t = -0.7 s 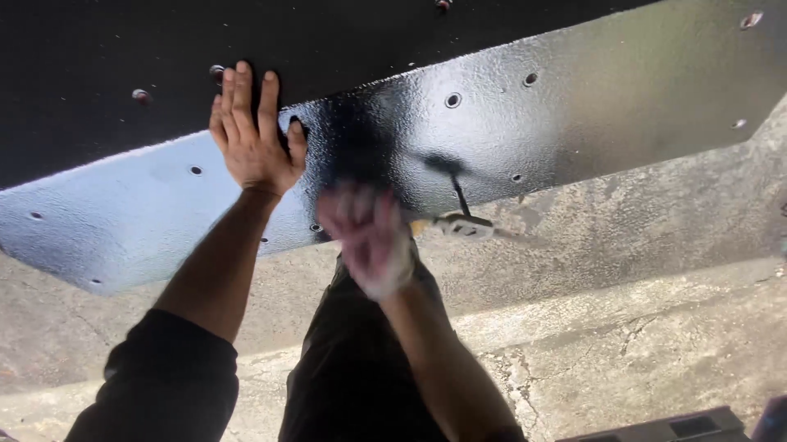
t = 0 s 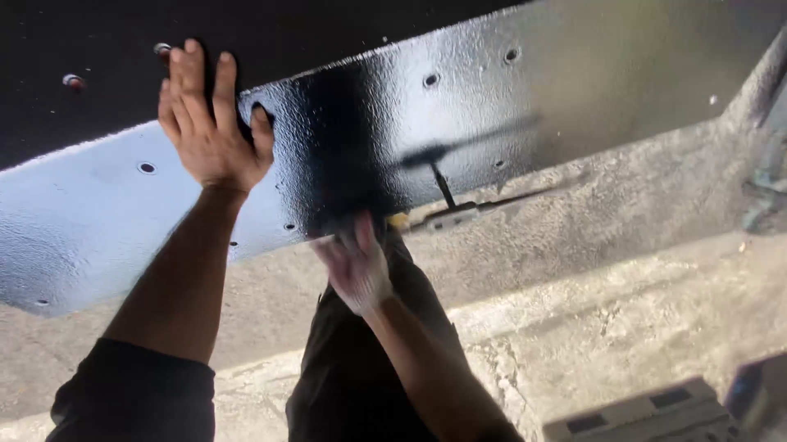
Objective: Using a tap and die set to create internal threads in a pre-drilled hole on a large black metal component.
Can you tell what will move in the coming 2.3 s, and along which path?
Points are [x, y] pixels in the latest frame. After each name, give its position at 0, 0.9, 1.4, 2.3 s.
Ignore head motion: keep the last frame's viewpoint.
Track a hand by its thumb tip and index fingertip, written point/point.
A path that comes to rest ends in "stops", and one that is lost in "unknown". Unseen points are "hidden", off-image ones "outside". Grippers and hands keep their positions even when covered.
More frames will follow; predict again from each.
right hand: [378, 217]/[363, 197] [382, 236]/[383, 239] [365, 113]/[384, 112] [345, 170]/[347, 210]

